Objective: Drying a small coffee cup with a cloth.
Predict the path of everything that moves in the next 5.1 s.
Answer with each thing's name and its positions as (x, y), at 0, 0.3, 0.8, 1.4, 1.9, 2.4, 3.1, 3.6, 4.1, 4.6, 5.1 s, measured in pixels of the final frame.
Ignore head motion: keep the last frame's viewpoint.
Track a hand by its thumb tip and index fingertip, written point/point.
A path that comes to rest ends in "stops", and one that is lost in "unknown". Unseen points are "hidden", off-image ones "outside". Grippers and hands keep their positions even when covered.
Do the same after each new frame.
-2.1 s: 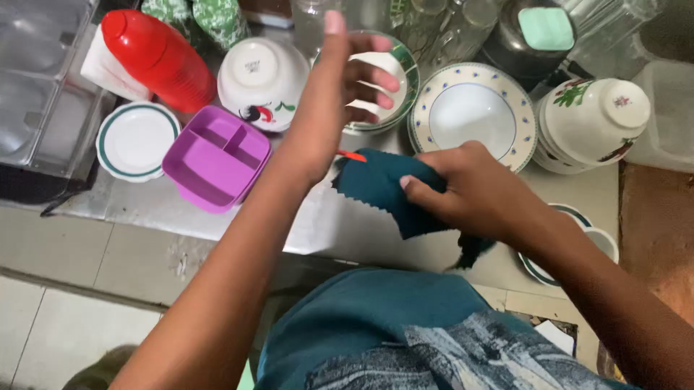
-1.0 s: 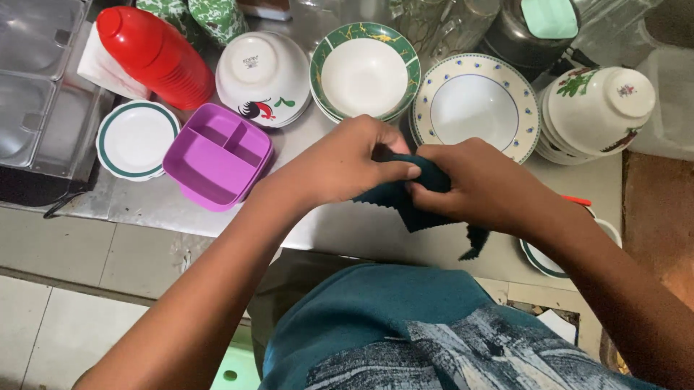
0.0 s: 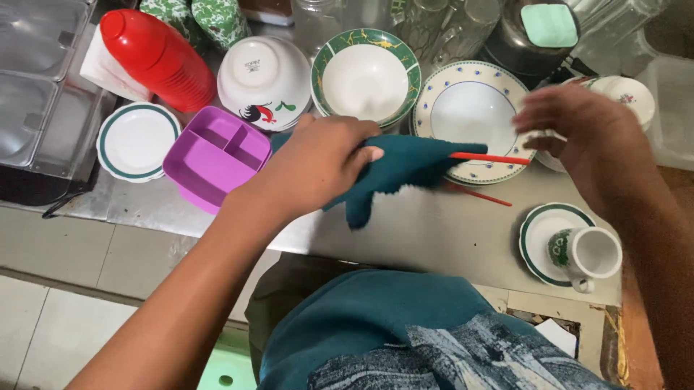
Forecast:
dark teal cloth: (399, 165) (427, 165) (448, 182) (435, 186) (421, 184) (408, 212) (418, 201) (406, 203) (408, 209) (411, 186) (426, 183)
red chopstick: (468, 156) (499, 160) (302, 143) (276, 130) (275, 146) (275, 160) (371, 160) hidden hidden hidden hidden
left hand: (378, 155)/(367, 152) (406, 153)/(408, 139) (433, 173)/(438, 157) (413, 166)/(407, 158) (382, 186)/(372, 177) (396, 190)/(384, 179) (254, 8)/(323, 53) (308, 31)/(361, 66) (406, 185)/(398, 187) (374, 172)/(370, 155) (403, 164)/(396, 156)
right hand: (567, 92)/(535, 101) (622, 67)/(527, 79) (622, 69)/(539, 83) (436, 168)/(428, 156) (460, 170)/(456, 157) (398, 193)/(407, 210) (434, 185)/(445, 198) (414, 197)/(425, 203) (412, 193)/(415, 200) (426, 177)/(433, 184) (476, 169)/(459, 162)

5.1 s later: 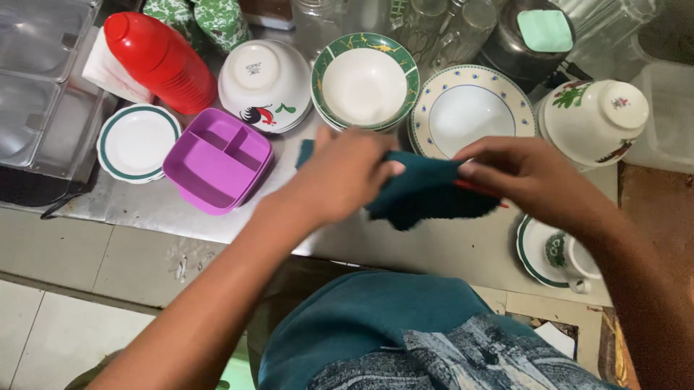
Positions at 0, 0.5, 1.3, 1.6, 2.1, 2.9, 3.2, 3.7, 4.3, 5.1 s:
dark teal cloth: (421, 188) (414, 153) (441, 166) (422, 197) (403, 202) (433, 220) (494, 218) (466, 219) (472, 227) (486, 307)
red chopstick: hidden (483, 156) (297, 104) (285, 148) (291, 163) (372, 187) (288, 7) hidden hidden hidden
left hand: (397, 170)/(391, 162) (395, 138)/(390, 127) (431, 160)/(426, 146) (408, 175)/(402, 160) (389, 193)/(386, 181) (363, 197)/(360, 181) (226, 80)/(237, 78) outside outside (411, 189)/(423, 177)
right hand: (469, 174)/(453, 168) (610, 60)/(523, 70) (467, 117)/(454, 132) (429, 176)/(423, 168) (410, 204)/(405, 197) (440, 211)/(430, 205) (492, 188)/(485, 196) (470, 197)/(463, 200) (474, 209)/(466, 208) (475, 281)/(470, 277)

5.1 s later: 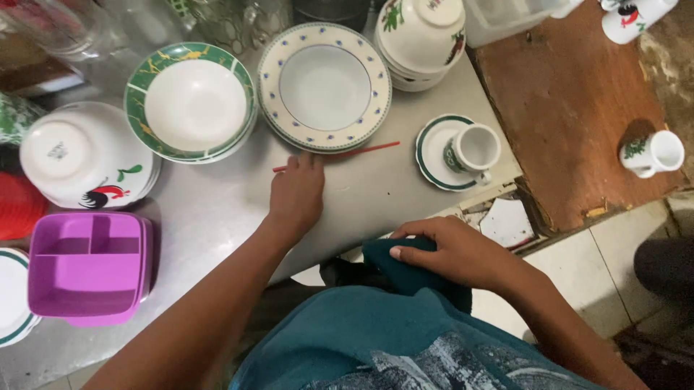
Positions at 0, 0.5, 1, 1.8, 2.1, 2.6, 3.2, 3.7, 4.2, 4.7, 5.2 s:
dark teal cloth: (412, 271) (396, 237) (390, 130) (278, 155) (288, 195) (329, 212) (304, 256) (319, 252) (328, 258) (325, 255) (320, 277)
red chopstick: (336, 156) (317, 179) (273, 208) (216, 169) (222, 167) (223, 171) (230, 235) (226, 238) (226, 252) (241, 245) hidden
left hand: (312, 184)/(317, 167) (272, 197)/(277, 184) (230, 245)/(227, 241) (176, 190)/(172, 186) (181, 185)/(177, 180) (172, 191)/(165, 187) (210, 240)/(208, 239) (157, 225)/(158, 226) (144, 233)/(151, 227) (202, 226)/(201, 225) (250, 210)/(230, 200)
right hand: (390, 255)/(392, 247) (387, 218)/(383, 214) (462, 94)/(395, 75) (307, 149)/(279, 117) (292, 196)/(308, 177) (293, 178)/(318, 171) (272, 242)/(284, 228) (290, 237)/(301, 222) (292, 242)/(304, 230) (289, 244)/(292, 228) (284, 245)/(284, 231)

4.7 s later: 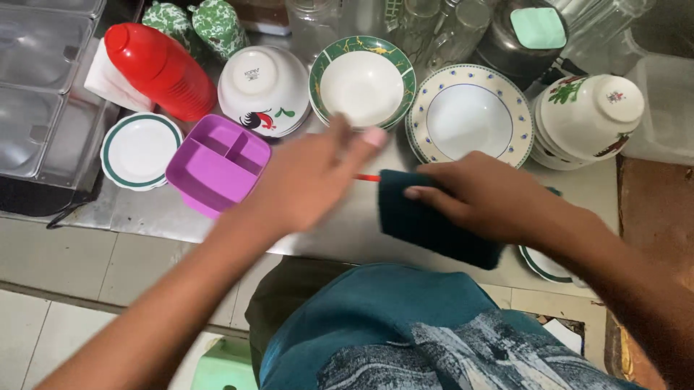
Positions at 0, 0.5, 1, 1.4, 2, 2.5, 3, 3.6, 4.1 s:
dark teal cloth: (428, 222) (418, 237) (429, 214) (411, 214) (431, 213) (421, 193) (411, 208) (417, 209) (380, 217)
red chopstick: (369, 178) hidden hidden hidden (362, 167) (362, 144) (353, 150) (343, 157) hidden
left hand: (375, 139)/(348, 147) (415, 146)/(380, 139) (418, 138)/(377, 127) (399, 142)/(364, 140) (342, 122)/(317, 134) (357, 94)/(331, 112) (396, 113)/(361, 131) (259, 17)/(300, 46) (280, 33)/(329, 62)
right hand: (408, 196)/(407, 189) (407, 194)/(403, 187) (418, 181)/(413, 177) (396, 183)/(398, 182) (411, 186)/(417, 184) (404, 165)/(408, 165) (393, 173)/(404, 171) (408, 180)/(412, 178) (373, 179)/(378, 183)

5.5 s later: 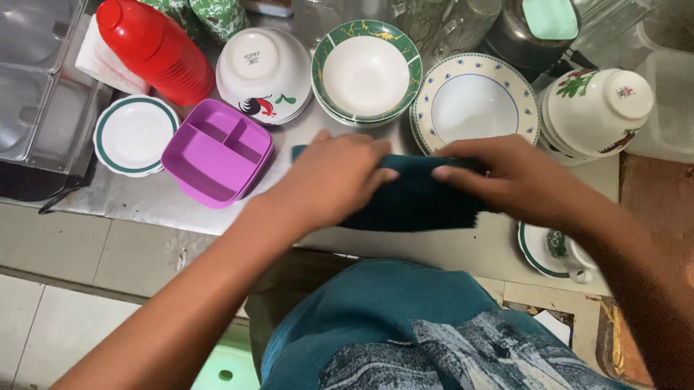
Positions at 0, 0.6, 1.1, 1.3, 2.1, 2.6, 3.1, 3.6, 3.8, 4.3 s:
dark teal cloth: (412, 195) (392, 169) (423, 183) (445, 197) (425, 179) (420, 212) (418, 213) (427, 209) (393, 213) (410, 202)
red chopstick: hidden (246, 132) (277, 144) (317, 146) (293, 133) (310, 137) (368, 167) (393, 167) (526, 192) hidden
left hand: (391, 177)/(381, 162) (373, 152)/(369, 142) (405, 173)/(405, 163) (444, 188)/(445, 174) (387, 165)/(384, 151) (413, 155)/(405, 139) (288, 10)/(334, 49) (295, 3)/(322, 43) (357, 14)/(382, 63) (414, 57)/(406, 98)
right hand: (437, 174)/(431, 165) (624, 65)/(535, 83) (591, 69)/(516, 83) (513, 74)/(462, 93) (460, 175)/(457, 172) (430, 179)/(431, 175) (427, 176)/(441, 189) (430, 170)/(443, 182) (406, 174)/(424, 188) (424, 156)/(434, 174)

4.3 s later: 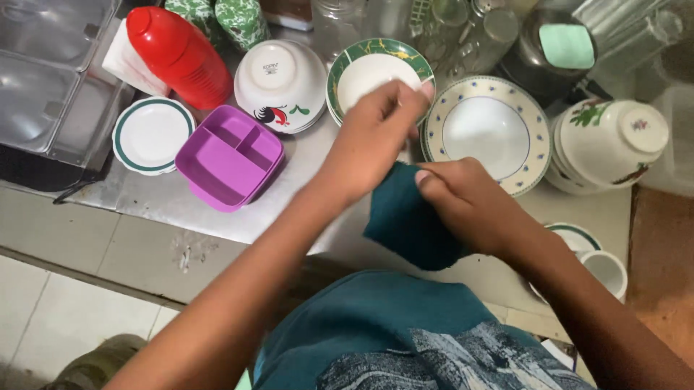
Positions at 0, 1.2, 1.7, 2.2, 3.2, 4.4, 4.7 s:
dark teal cloth: (410, 219) (430, 233) (440, 208) (424, 188) (427, 199) (395, 208) (433, 213)
red chopstick: hidden hidden hidden (288, 144) (293, 151) (303, 175) (369, 163)
left hand: (419, 81)/(411, 119) (413, 206)/(408, 197) (416, 187)/(418, 173) (399, 171)/(402, 152) (424, 187)/(424, 176) (384, 197)/(376, 192) (296, 86)/(312, 111)
right hand: (425, 175)/(435, 193) (420, 209)/(422, 210) (437, 188)/(433, 191) (513, 84)/(460, 109) (425, 186)/(413, 176) (409, 211)/(408, 196) (441, 188)/(453, 193)

